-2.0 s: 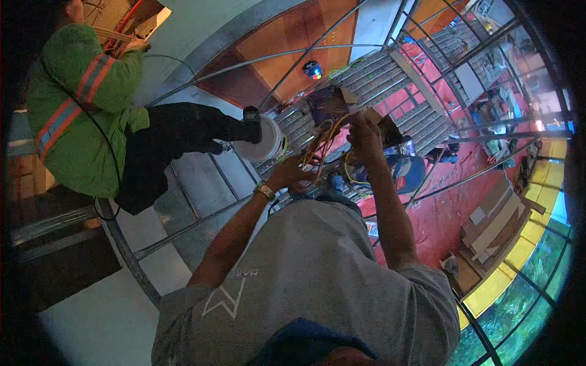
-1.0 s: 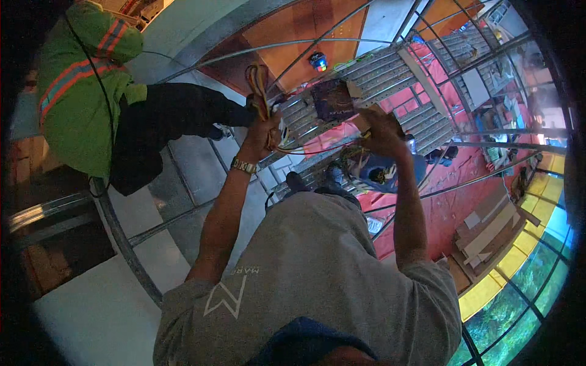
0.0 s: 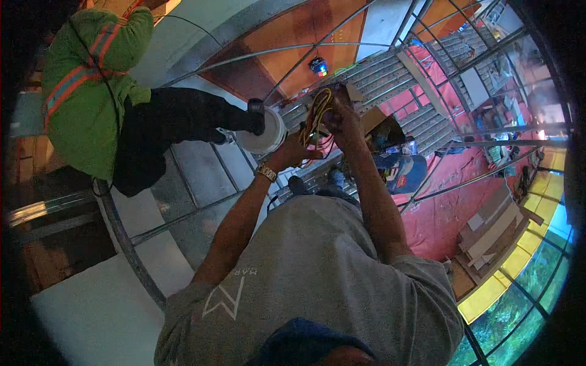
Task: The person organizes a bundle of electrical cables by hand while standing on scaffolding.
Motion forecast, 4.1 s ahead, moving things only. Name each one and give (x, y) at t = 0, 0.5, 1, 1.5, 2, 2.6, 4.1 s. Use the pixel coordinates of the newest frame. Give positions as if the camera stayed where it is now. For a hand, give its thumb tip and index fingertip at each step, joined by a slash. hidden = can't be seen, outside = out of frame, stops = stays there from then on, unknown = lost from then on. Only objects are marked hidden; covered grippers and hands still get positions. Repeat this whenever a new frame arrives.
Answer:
coiled bundle of yellow, red and black cables: (317, 119) (315, 125) (318, 124) (310, 122) (320, 110) (319, 132) (234, 155)
left hand: (323, 154)/(319, 134) (329, 152)/(324, 145) (325, 151)/(320, 146) (308, 150)/(310, 154) (313, 154)/(323, 150) (322, 162)/(319, 159) (336, 29)/(371, 11)
right hand: (334, 100)/(328, 103) (329, 101)/(325, 99) (330, 112)/(329, 101) (308, 105)/(308, 90) (317, 126)/(306, 76) (312, 112)/(308, 117) (371, 68)/(399, 50)

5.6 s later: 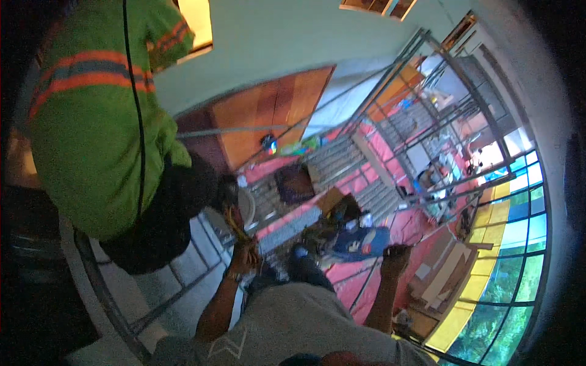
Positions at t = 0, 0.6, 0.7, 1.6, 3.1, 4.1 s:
coiled bundle of yellow, red and black cables: (238, 229) (240, 237) (246, 233) (299, 188) (307, 201) (312, 201)
short black wire: hidden (408, 205) (406, 206) (378, 208) (345, 313) hidden
left hand: (254, 235)/(255, 241) (255, 239)/(258, 246) (263, 237)/(265, 245) (312, 194)/(318, 200) (317, 215)/(317, 224) (318, 215)/(317, 224)
right hand: (410, 245)/(402, 251) (417, 220)/(409, 214) (418, 218)/(412, 211) (391, 207)/(385, 209) (341, 319)/(344, 321) (370, 295)/(371, 297)

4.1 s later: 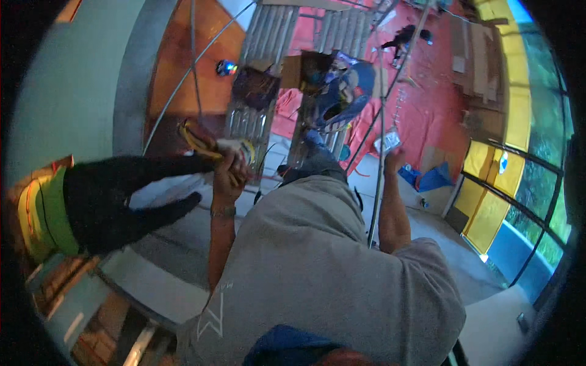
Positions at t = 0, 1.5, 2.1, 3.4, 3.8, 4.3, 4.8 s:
coiled bundle of yellow, red and black cables: (207, 146) (131, 155) (218, 135) (225, 132) (197, 161) (294, 172) (232, 158)
left hand: (227, 148)/(234, 155) (137, 137)/(145, 143) (243, 151)/(232, 141) (247, 156)/(243, 154) (222, 176)/(227, 176) (261, 222)/(264, 196) (271, 200)/(261, 170)
right hand: (394, 144)/(398, 144) (274, 170)/(275, 167) (234, 92)/(232, 93) (226, 103)/(216, 107) (203, 98)/(186, 120) (191, 124)/(190, 131) (188, 111)/(204, 115)

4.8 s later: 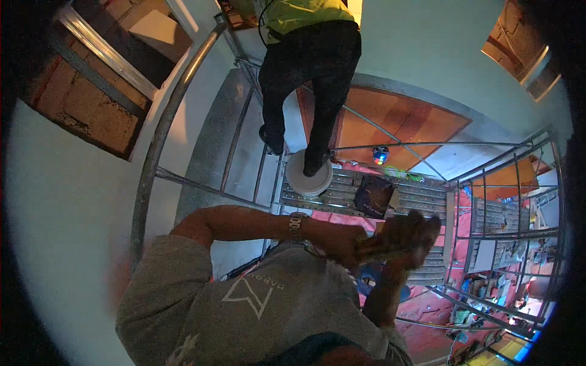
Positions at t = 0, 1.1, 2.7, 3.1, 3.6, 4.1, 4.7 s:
coiled bundle of yellow, red and black cables: (380, 243) (377, 280) (361, 186) (339, 148) (359, 166) (379, 235) (376, 227)
left hand: (347, 274)/(363, 259) (356, 266)/(360, 262) (352, 204)/(355, 197) (351, 167)/(345, 175) (359, 187)/(349, 189) (362, 255)/(366, 244) (368, 248)/(359, 251)
right hand: (421, 214)/(413, 223) (389, 268)/(385, 227) (374, 178)/(378, 167) (321, 222)/(336, 213) (352, 241)/(351, 240) (394, 234)/(392, 227) (387, 242)/(394, 228)

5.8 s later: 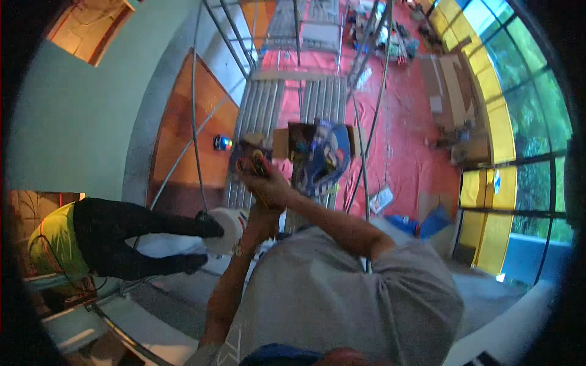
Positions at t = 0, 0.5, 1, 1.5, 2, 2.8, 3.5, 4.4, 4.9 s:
coiled bundle of yellow, red and black cables: (257, 174) (249, 213) (235, 217) (247, 197) (238, 177) (237, 198) (236, 211) (275, 178) (275, 180)
short black wire: hidden hidden (352, 191) (328, 197) (287, 206) (284, 172) (282, 138) hidden hidden
left hand: (285, 209)/(280, 210) (263, 223)/(257, 228) (254, 222)/(254, 229) (266, 202)/(271, 204) (252, 175)/(260, 176) (265, 212)/(263, 208) (262, 226)/(259, 217) (286, 207)/(281, 190) (282, 203)/(287, 189)
right hand: (241, 178)/(246, 165) (284, 189)/(287, 175) (341, 184)/(350, 173) (311, 183)/(306, 179) (305, 215)/(296, 213) (267, 181)/(257, 176) (269, 94)/(264, 93) (272, 185)/(271, 163) (271, 191)/(272, 168)

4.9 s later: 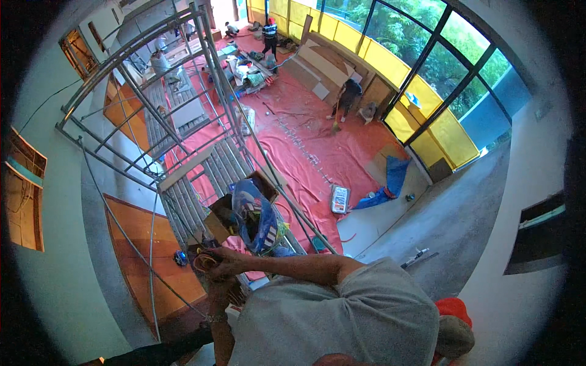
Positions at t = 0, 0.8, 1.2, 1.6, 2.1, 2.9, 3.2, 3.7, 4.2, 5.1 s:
coiled bundle of yellow, red and black cables: (211, 265) (197, 267) (184, 273) (182, 295) (174, 298) (195, 278) (229, 274) (199, 273) (210, 275) (201, 274)
short black wire: hidden (202, 219) (217, 270) (220, 270) (220, 283) (215, 272) (207, 255) (218, 273) (222, 270) (224, 282)
left hand: (232, 277)/(229, 264) (208, 268)/(192, 255) (196, 279)/(170, 264) (195, 291)/(186, 285) (181, 290)/(177, 287) (203, 290)/(190, 290) (215, 287)/(208, 284) (197, 287)/(189, 285) (210, 288)/(201, 286) (207, 285)/(197, 283)
right hand: (210, 276)/(200, 259) (236, 243)/(233, 243) (243, 271)/(236, 270) (249, 267)/(243, 266) (252, 275)/(246, 276) (226, 253)/(225, 251) (192, 230)/(191, 227) (242, 270)/(237, 270) (235, 273)/(233, 274) (246, 280)/(241, 281)

